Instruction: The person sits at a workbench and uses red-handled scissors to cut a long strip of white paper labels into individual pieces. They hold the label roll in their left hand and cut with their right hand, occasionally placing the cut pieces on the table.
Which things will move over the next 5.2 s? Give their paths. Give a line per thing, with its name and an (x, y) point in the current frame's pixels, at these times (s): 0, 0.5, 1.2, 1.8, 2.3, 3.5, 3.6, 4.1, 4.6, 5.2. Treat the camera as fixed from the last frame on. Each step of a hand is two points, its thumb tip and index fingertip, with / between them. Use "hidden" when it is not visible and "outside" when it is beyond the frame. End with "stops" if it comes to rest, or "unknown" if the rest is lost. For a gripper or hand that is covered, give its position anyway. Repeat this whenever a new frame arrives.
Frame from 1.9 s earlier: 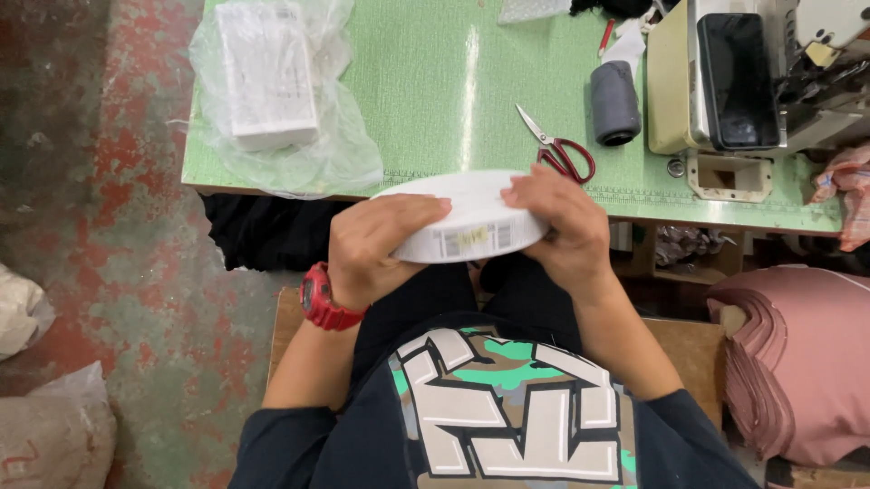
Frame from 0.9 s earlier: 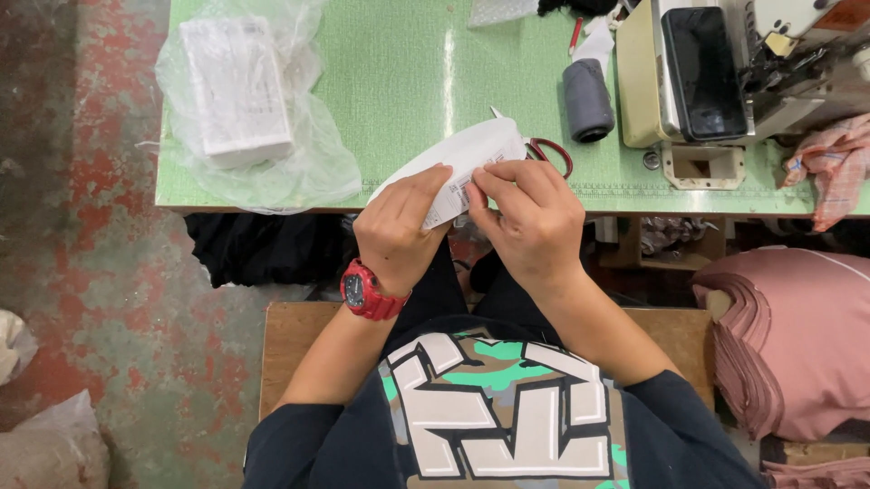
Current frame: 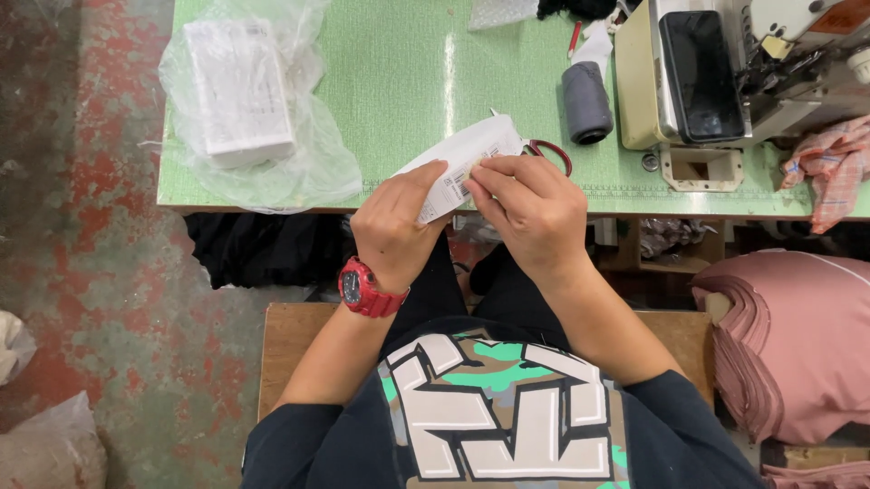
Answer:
white label roll: (451, 163) (452, 162) (449, 167) (451, 169) (446, 170) (446, 177) (447, 176) (445, 174) (408, 127) (399, 120)
small piece of yellowish tape: hidden (480, 168) (482, 178) (485, 184) (488, 207) (492, 213) (491, 214) (486, 228) hidden hidden
left hand: (461, 191)/(445, 164) (457, 191)/(445, 166) (458, 193)/(449, 173) (458, 199)/(454, 178) (458, 200)/(460, 186) (448, 198)/(469, 192) (449, 201)/(468, 194) (450, 202)/(468, 195) (435, 188)/(430, 157) (423, 181)/(418, 156)
right hand: (479, 174)/(477, 173) (493, 163)/(501, 145) (479, 185)/(488, 165) (483, 190)/(494, 173) (489, 204)/(500, 194) (497, 203)/(506, 201) (499, 205)/(508, 207) (485, 243)/(492, 245) (445, 203)/(451, 205) (437, 207)/(443, 211)

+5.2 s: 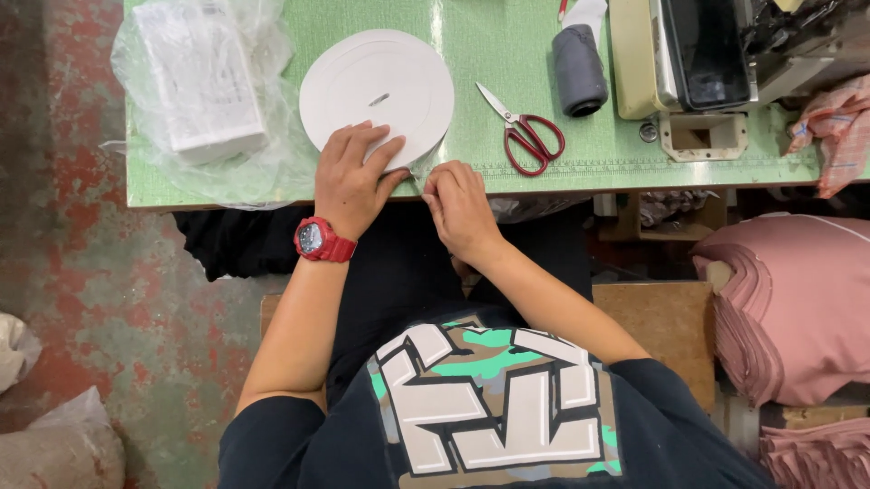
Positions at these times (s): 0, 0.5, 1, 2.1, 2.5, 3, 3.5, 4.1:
white label roll: (377, 101) (377, 99) (375, 101) (382, 94) (391, 91) (370, 73) (362, 70) (358, 3)
long white label strip: hidden hidden hidden hidden hidden hidden (452, 110) (478, 126)
left hand: (407, 166)/(400, 138) (425, 168)/(399, 137) (431, 169)/(397, 143) (420, 167)/(404, 171) (417, 162)/(399, 171) (390, 153)/(371, 157) (424, 121)/(396, 85) (459, 177)/(441, 144)
right hand: (423, 192)/(430, 196) (414, 199)/(431, 198) (418, 189)/(425, 191) (577, 164)/(596, 159) (649, 175)/(672, 182) (636, 165)/(676, 165) (463, 143)/(475, 145) (455, 268)/(473, 272)

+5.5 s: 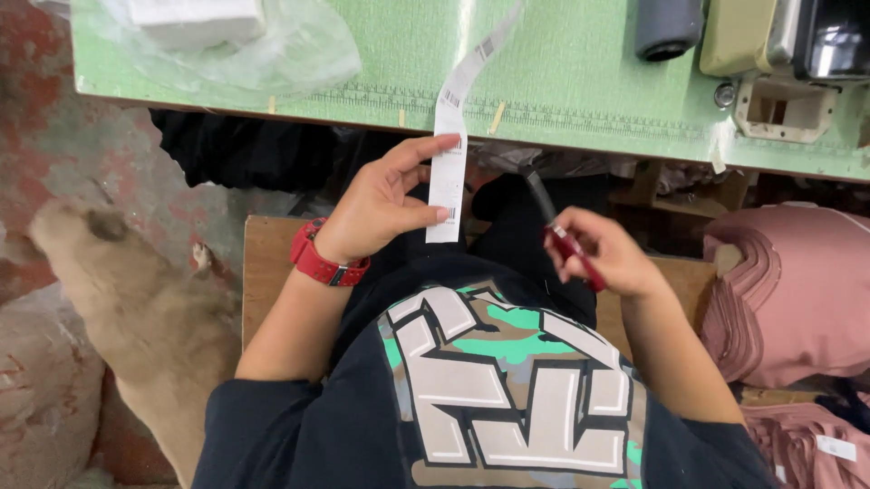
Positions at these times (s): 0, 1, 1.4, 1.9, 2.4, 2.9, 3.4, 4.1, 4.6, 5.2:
red-handled scissors: (560, 234) (520, 268) (520, 270) (519, 274) (531, 208) (524, 251) (502, 253) (534, 215) (533, 184) (504, 201)
long white label strip: (450, 129) (467, 150) (471, 151) (470, 150) (469, 141) (464, 145) (466, 168) (463, 131) (481, 141) (462, 147)
bunch of cut white labels: hidden hidden hidden hidden hidden hidden hidden (431, 252) (429, 216) (449, 216)
left hand: (454, 217)/(457, 140) (461, 238)/(485, 208) (462, 236)/(488, 208) (461, 232)/(485, 204) (481, 214)/(499, 189) (447, 224)/(462, 186) (446, 237)/(466, 199) (451, 235)/(465, 193) (440, 204)/(439, 177) (464, 219)/(454, 170)
right hand: (565, 271)/(548, 242) (524, 300)/(515, 281) (520, 301)/(514, 283) (524, 303)/(520, 286) (480, 230)/(502, 213) (530, 283)/(507, 260) (493, 285)/(498, 263) (506, 246)/(506, 228) (470, 204)/(494, 196) (459, 220)/(480, 208)

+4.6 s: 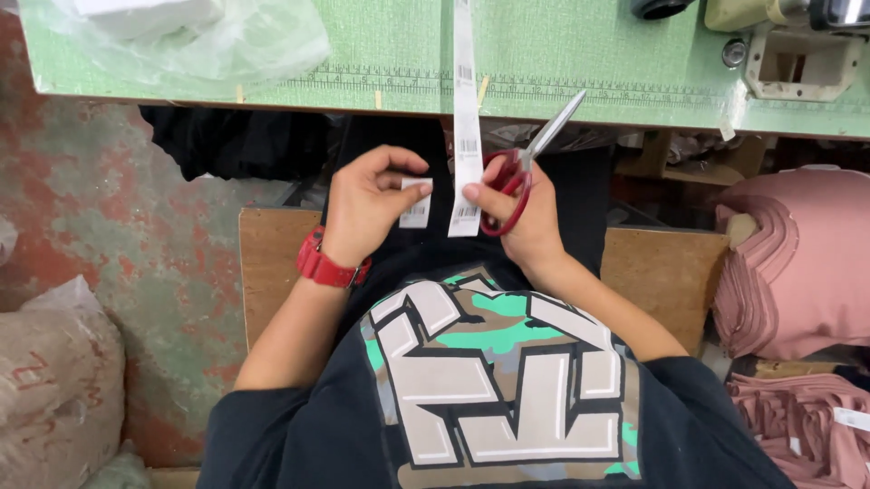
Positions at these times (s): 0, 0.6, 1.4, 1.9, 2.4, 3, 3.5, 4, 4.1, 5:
red-handled scissors: (523, 163) (495, 183) (515, 221) (497, 216) (495, 214) (520, 147) (489, 181) (497, 210) (507, 216) (487, 223)
long white label strip: (466, 120) (447, 127) (447, 137) (444, 127) (446, 116) (459, 117) (443, 122) (431, 123) (427, 127) (438, 121)
bunch of cut white labels: (416, 202) (436, 202) (409, 237) (406, 242) (417, 238) (407, 205) (424, 208) (413, 239) (405, 242) (414, 245)
left hand: (427, 189)/(424, 161) (451, 204)/(438, 153) (433, 227)/(448, 178) (428, 231)/(443, 180) (430, 231)/(445, 180) (418, 199)/(412, 152) (435, 196)/(433, 158) (428, 209)/(431, 160) (421, 217)/(426, 165) (422, 229)/(437, 176)
right hand: (459, 188)/(484, 178) (449, 204)/(471, 191) (509, 248)/(503, 232) (495, 248)/(489, 225) (495, 245)/(493, 224) (458, 185)/(483, 167) (444, 208)/(463, 194) (483, 233)/(475, 215) (506, 244)/(491, 228) (484, 250)/(484, 233)

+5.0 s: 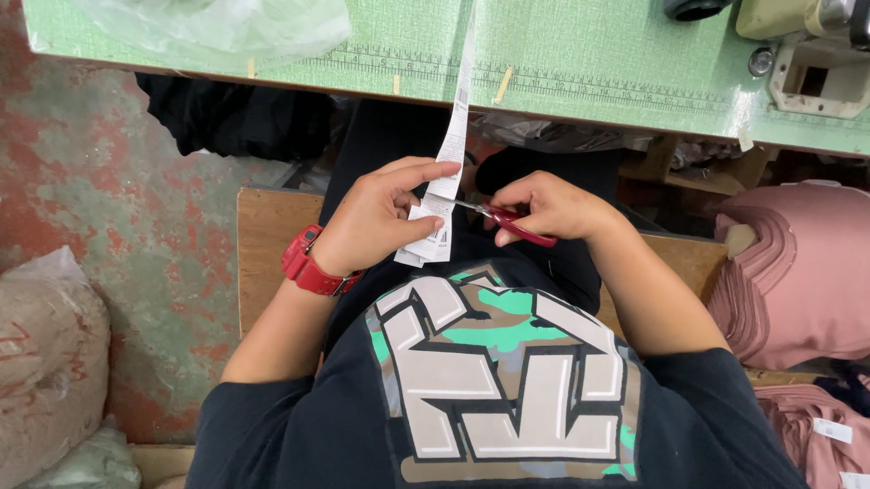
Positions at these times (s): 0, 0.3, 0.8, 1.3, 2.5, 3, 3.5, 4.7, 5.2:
red-handled scissors: (498, 217) (526, 195) (529, 151) (503, 184) (499, 199) (501, 199) (521, 115) (500, 169) (525, 206)
long white label strip: (459, 109) (460, 105) (471, 109) (456, 113) (451, 112) (450, 103) (447, 91) (461, 101) (452, 105)
bunch of cut white labels: (426, 236) (428, 236) (426, 198) (436, 215) (413, 240) (423, 232) (427, 225) (434, 197) (426, 228)
left hand: (434, 220)/(454, 166) (437, 223)/(457, 167) (431, 191)/(431, 142) (452, 198)/(450, 166) (437, 214)/(453, 160) (433, 216)/(451, 162) (441, 214)/(451, 158) (441, 181)/(438, 164) (431, 205)/(444, 158)
right hand: (493, 245)/(494, 227) (502, 228)/(500, 206) (466, 182)/(490, 167) (454, 203)/(475, 192) (494, 228)/(488, 203) (497, 231)/(498, 210) (457, 152)/(484, 137) (456, 191)/(474, 179) (511, 229)/(510, 218)

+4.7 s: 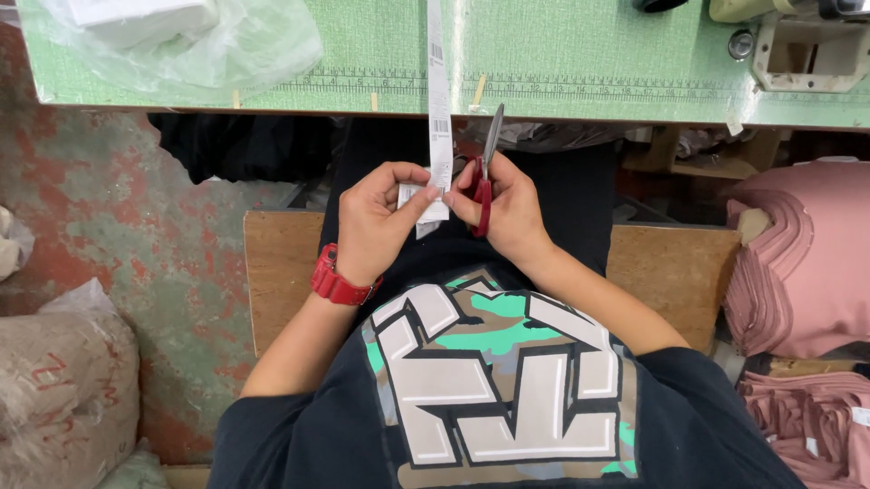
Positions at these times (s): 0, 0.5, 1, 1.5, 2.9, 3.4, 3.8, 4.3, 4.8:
red-handled scissors: (485, 174) (515, 208) (488, 208) (484, 207) (478, 184) (510, 212) (489, 206) (484, 203) (503, 144)
bunch of cut white labels: (420, 206) (415, 237) (411, 246) (409, 247) (423, 206) (414, 241) (413, 244) (412, 245) (421, 238)
left hand: (426, 190)/(421, 174) (419, 215)/(427, 168) (420, 229)/(432, 176) (418, 230)/(430, 177) (434, 198)/(426, 158) (418, 224)/(427, 166) (416, 229)/(430, 170) (415, 230)/(429, 171) (424, 232)/(437, 174)
right hand: (444, 199)/(460, 186) (501, 232)/(503, 220) (490, 236)/(487, 216) (484, 238)/(488, 217) (437, 208)/(455, 192) (501, 231)/(502, 223) (481, 232)/(481, 218) (482, 233)/(482, 217) (464, 188)/(473, 166)

